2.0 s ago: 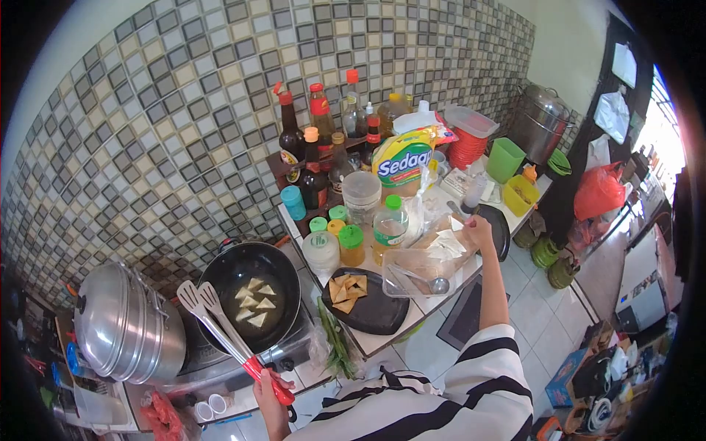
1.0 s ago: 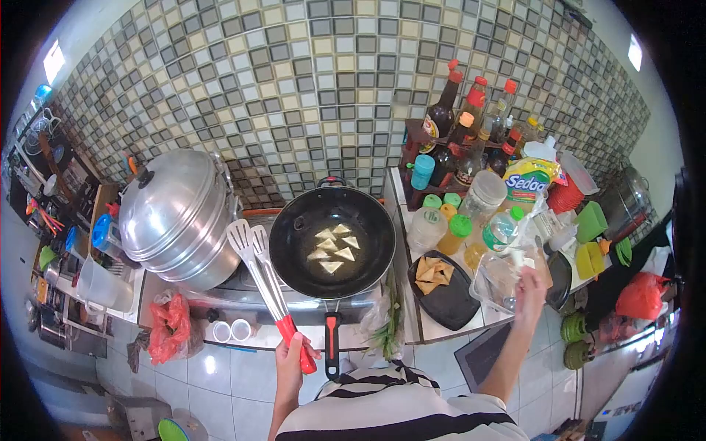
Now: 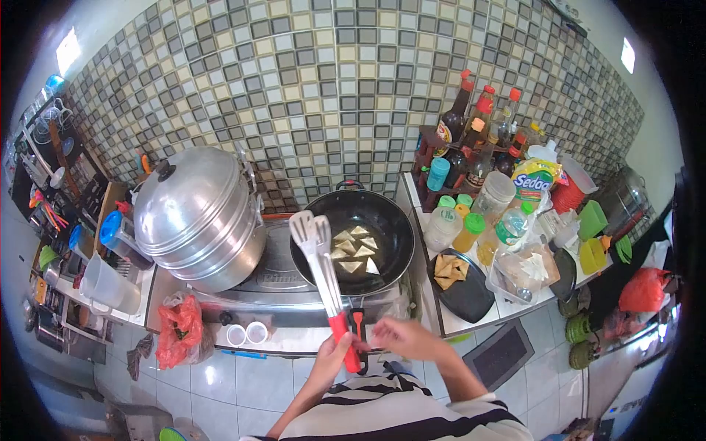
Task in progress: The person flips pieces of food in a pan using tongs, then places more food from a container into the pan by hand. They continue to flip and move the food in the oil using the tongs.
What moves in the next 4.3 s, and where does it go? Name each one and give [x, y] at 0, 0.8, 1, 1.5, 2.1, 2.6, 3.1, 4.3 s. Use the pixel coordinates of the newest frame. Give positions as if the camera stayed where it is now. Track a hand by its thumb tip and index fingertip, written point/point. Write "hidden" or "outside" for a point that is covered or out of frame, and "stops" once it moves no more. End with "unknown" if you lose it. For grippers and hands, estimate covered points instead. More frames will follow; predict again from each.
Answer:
metal tongs with red handles: [329, 291] [420, 257] [405, 258] [400, 247] [390, 228] [397, 250] [387, 247] [362, 232]
left hand: [347, 334]/[359, 338] [337, 360]/[339, 351] [334, 371]/[332, 365] [331, 376]/[327, 370] [336, 380]/[329, 373] [333, 379]/[326, 373] [336, 387]/[333, 388] [331, 385]/[326, 384]
right hand: [375, 343]/[378, 333] [459, 272]/[455, 256] [441, 261]/[430, 248] [433, 261]/[426, 243] [409, 249]/[417, 239] [410, 267]/[419, 253] [420, 259]/[417, 249] [398, 242]/[392, 229]

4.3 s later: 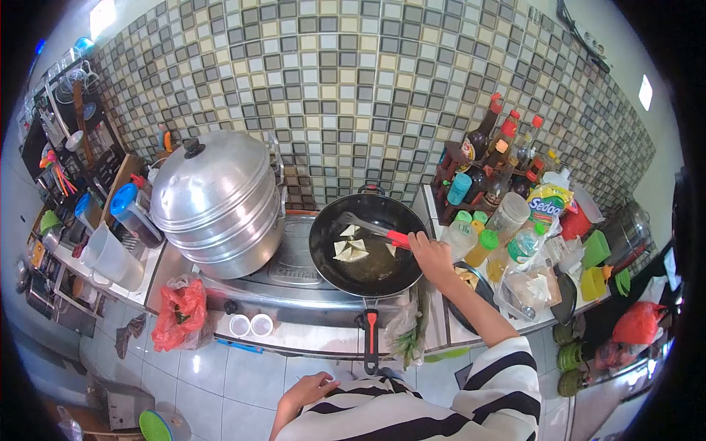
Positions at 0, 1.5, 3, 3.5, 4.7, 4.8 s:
metal tongs with red handles: [387, 235] [413, 236] [398, 244] [400, 243] [415, 231] [421, 234]
right hand: [420, 248]/[416, 235] [445, 250]/[442, 239] [433, 262]/[430, 249] [434, 259]/[431, 247] [442, 251]/[443, 241] [449, 251]/[449, 242]

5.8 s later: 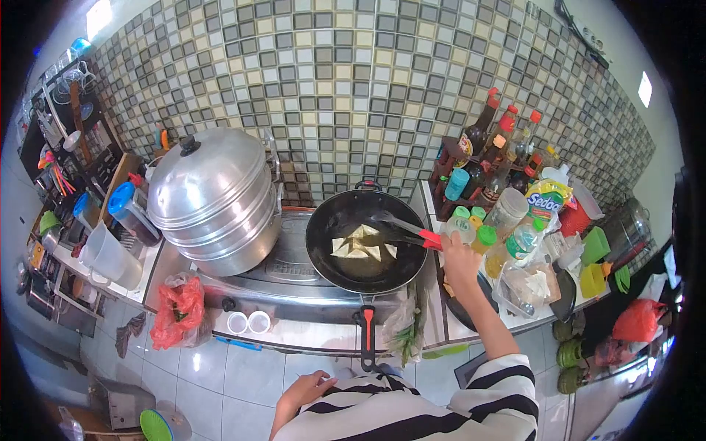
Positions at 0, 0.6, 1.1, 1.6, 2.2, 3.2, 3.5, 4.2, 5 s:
metal tongs with red handles: [417, 235] [415, 242] [406, 234] [415, 242] [399, 243] [378, 230] [388, 238] [392, 256] [377, 237]
right hand: [451, 249]/[449, 240] [450, 254]/[448, 244] [444, 250]/[439, 237] [452, 254]/[447, 244] [432, 261]/[432, 246] [411, 246]/[410, 234] [422, 248]/[417, 236] [426, 271]/[423, 259] [409, 254]/[407, 242]

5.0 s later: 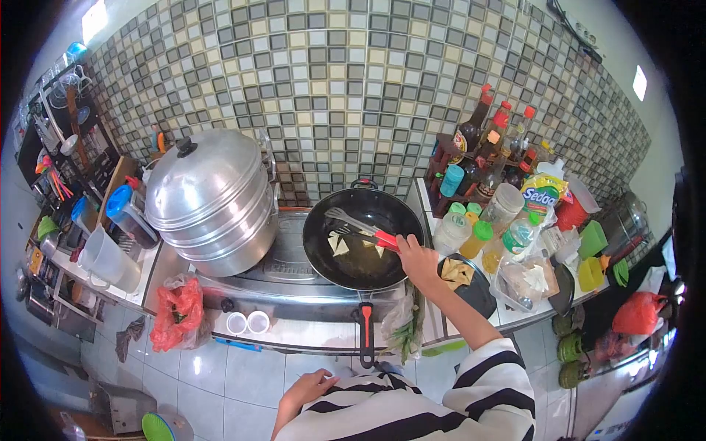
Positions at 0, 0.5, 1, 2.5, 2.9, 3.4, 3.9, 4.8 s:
metal tongs with red handles: [373, 234] [391, 244] [399, 248] [394, 257] [379, 254] [366, 236] [393, 251] [380, 245]
right hand: [406, 250]/[404, 238] [418, 262]/[421, 248] [420, 264]/[426, 254] [403, 273]/[417, 270] [406, 274]/[407, 257] [392, 259]/[395, 241] [419, 274]/[424, 256] [404, 267]/[408, 248]

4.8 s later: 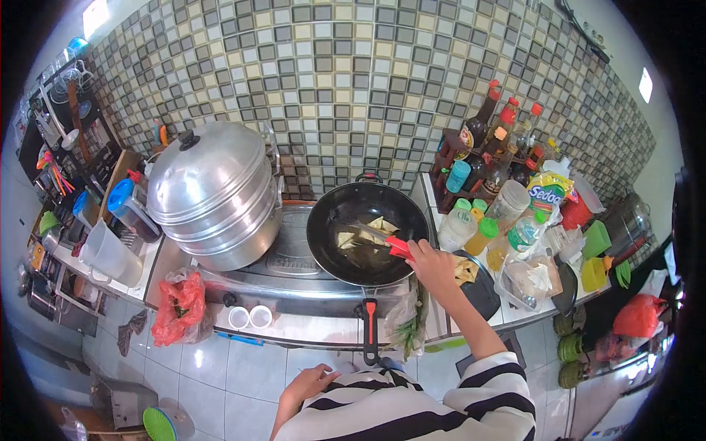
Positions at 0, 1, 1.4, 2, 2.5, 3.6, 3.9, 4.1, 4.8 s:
metal tongs with red handles: [386, 240] [399, 244] [389, 247] [392, 250] [417, 234] [390, 253] [391, 261] [393, 267] [407, 256]
right hand: [410, 263]/[414, 244] [429, 262]/[434, 247] [424, 265]/[428, 250] [423, 272]/[431, 257] [435, 257]/[446, 245] [408, 263]/[422, 267] [412, 278]/[427, 280] [410, 281]/[426, 283] [424, 271]/[436, 279]

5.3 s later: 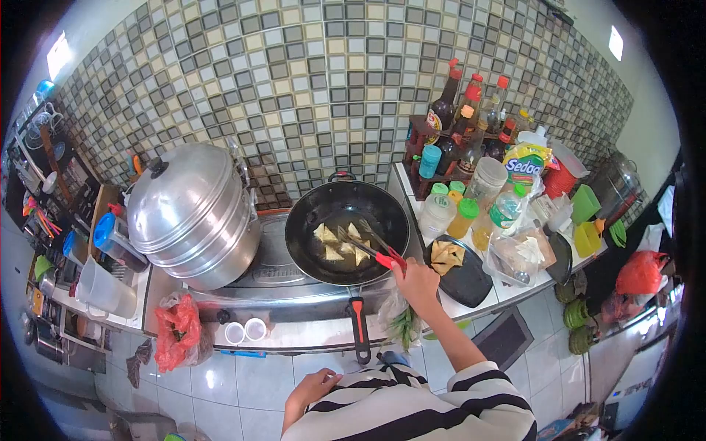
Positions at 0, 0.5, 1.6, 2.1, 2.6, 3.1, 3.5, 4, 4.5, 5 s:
metal tongs with red handles: [379, 250] [409, 255] [389, 259] [375, 251] [374, 245] [367, 241] [359, 221] [356, 224] [360, 235] [391, 238]
right hand: [396, 264]/[410, 271] [431, 274]/[445, 262] [412, 282]/[416, 266] [396, 273]/[398, 258] [392, 267]/[396, 252] [384, 263]/[388, 247] [379, 247]/[384, 233] [377, 249]/[380, 235] [385, 257]/[385, 245] [414, 258]/[414, 246]

